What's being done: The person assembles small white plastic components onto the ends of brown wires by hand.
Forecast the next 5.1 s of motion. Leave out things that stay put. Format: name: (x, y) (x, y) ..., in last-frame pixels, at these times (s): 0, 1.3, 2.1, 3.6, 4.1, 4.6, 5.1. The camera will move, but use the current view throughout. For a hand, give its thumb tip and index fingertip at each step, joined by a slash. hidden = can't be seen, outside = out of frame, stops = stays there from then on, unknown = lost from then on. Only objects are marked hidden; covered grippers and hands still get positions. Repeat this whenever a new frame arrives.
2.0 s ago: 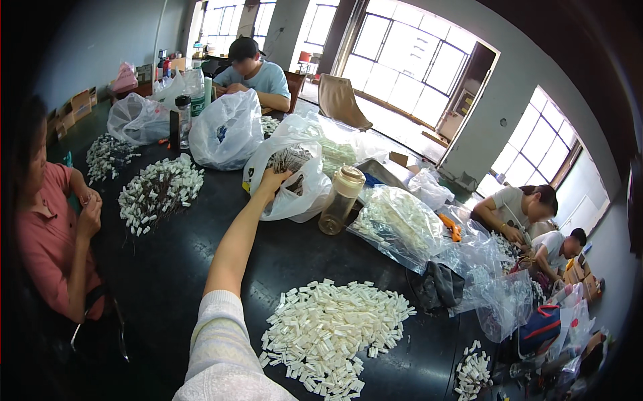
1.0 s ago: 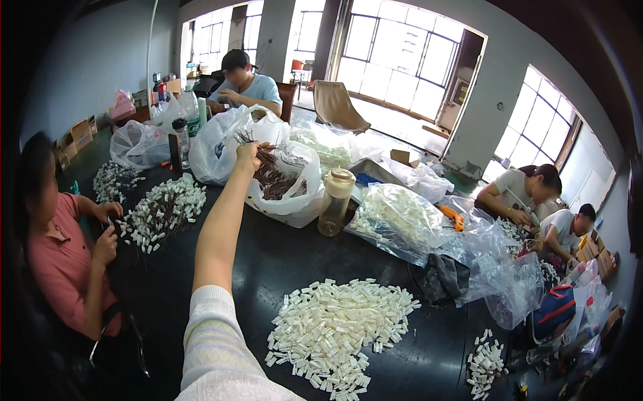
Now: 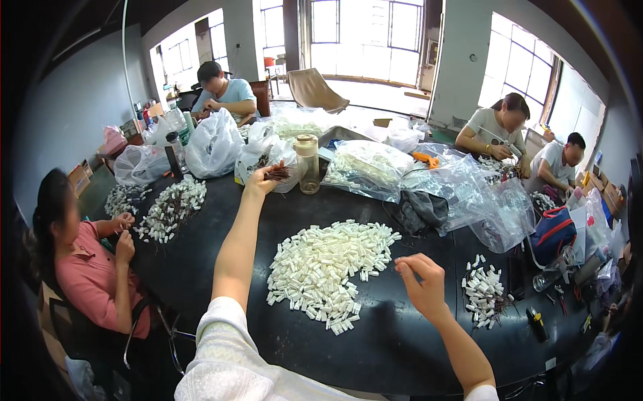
bundle of brown wires with metal tips: (276, 172) (406, 314) (403, 310) (404, 314) (404, 314) (403, 311) (406, 316)
left hand: (271, 165)/(275, 163) (417, 309)/(422, 313) (412, 298)/(414, 302) (410, 303)/(413, 308) (409, 304)/(414, 309) (410, 302)/(415, 307) (417, 308)/(425, 312)
right hand: (402, 263)/(399, 261) (425, 288)/(423, 291) (413, 349)/(422, 332) (416, 343)/(421, 333) (416, 343)/(420, 334) (438, 341)/(439, 336) (434, 311)/(433, 313)

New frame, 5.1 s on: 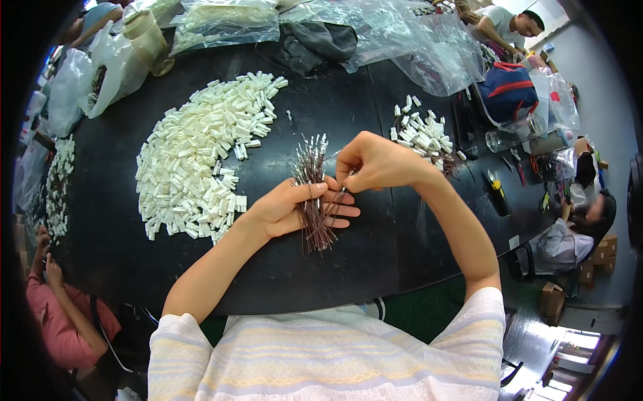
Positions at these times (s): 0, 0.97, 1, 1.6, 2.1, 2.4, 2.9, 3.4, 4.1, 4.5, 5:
bundle of brown wires with metal tips: (313, 196) (316, 189) (316, 189) (317, 189) (316, 188) (318, 190) (318, 190) (316, 192) (316, 193) (314, 191) (310, 183)
left hand: (326, 182)/(341, 185) (323, 173)/(334, 179) (323, 173)/(334, 179) (323, 174)/(336, 178) (321, 172)/(338, 176) (323, 174)/(341, 176) (325, 175)/(341, 177) (329, 184)/(339, 180) (333, 188)/(341, 186) (329, 180)/(337, 183) (316, 163)/(326, 166)
right hand: (354, 183)/(353, 185) (333, 199)/(333, 194) (333, 199)/(333, 193) (330, 192)/(335, 190) (330, 197)/(333, 191) (330, 196)/(335, 193) (332, 189)/(334, 193) (399, 187)/(402, 190) (343, 147)/(345, 148) (352, 170)/(359, 172) (371, 194)/(352, 180)

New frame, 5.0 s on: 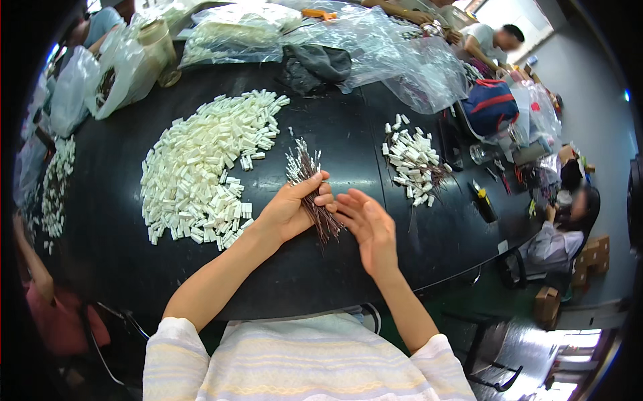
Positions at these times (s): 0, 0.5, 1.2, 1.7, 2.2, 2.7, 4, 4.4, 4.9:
bundle of brown wires with metal tips: (313, 192) (305, 184) (333, 178) (383, 181) (385, 177) (374, 174) (344, 174) (336, 164) (353, 165)
left hand: (320, 174)/(329, 178) (306, 159)/(313, 161) (344, 160)/(349, 164) (414, 200)/(416, 172) (405, 200)/(416, 148) (397, 178)/(401, 171) (361, 172)/(359, 173) (351, 152)/(355, 150) (373, 159)/(372, 162)
right hand: (370, 202)/(351, 190) (321, 234)/(341, 192) (356, 191)/(356, 187) (388, 174)/(378, 158) (394, 184)/(382, 167) (399, 185)/(381, 169) (419, 167)/(397, 146) (339, 191)/(353, 134) (342, 177)/(346, 145)

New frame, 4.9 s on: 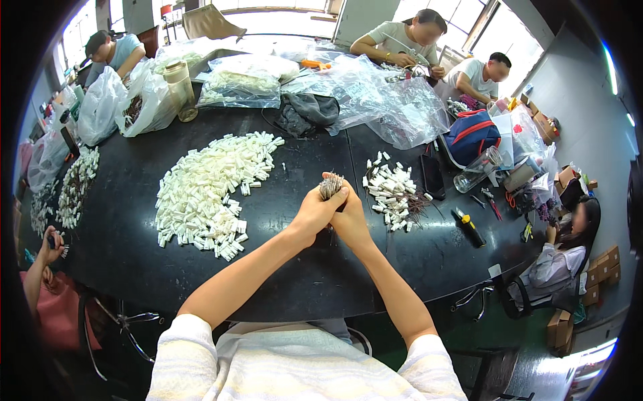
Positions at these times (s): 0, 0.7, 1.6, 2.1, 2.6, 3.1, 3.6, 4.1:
bundle of brown wires with metal tips: (331, 193) (359, 193) (332, 188) (345, 200) (347, 214) (345, 225) (342, 225) (339, 231)
small white plastic connector: hidden hidden hidden hidden (269, 196) (300, 233) (303, 239) (311, 242)
left hand: (346, 187)/(348, 191) (334, 189)/(348, 185) (315, 191)/(331, 189) (309, 193)/(327, 194) (267, 196)/(268, 190) (305, 240)/(301, 230) (307, 247)/(303, 237) (311, 247)/(310, 236)
right hand: (321, 203)/(325, 177) (326, 187)/(338, 191) (308, 180)/(310, 188) (334, 189)/(333, 200) (338, 220)/(345, 231) (326, 239)/(328, 237) (323, 240)/(324, 239) (322, 244)/(323, 241)

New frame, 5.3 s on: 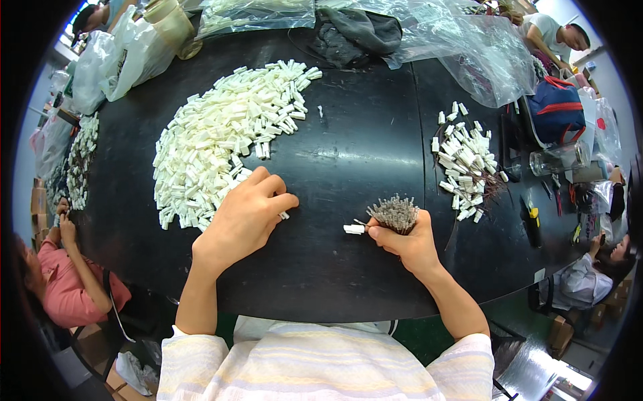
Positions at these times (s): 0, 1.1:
small white plastic connector: (283, 215) (351, 221)
left hand: (277, 219)/(286, 204) (343, 216)/(343, 212)

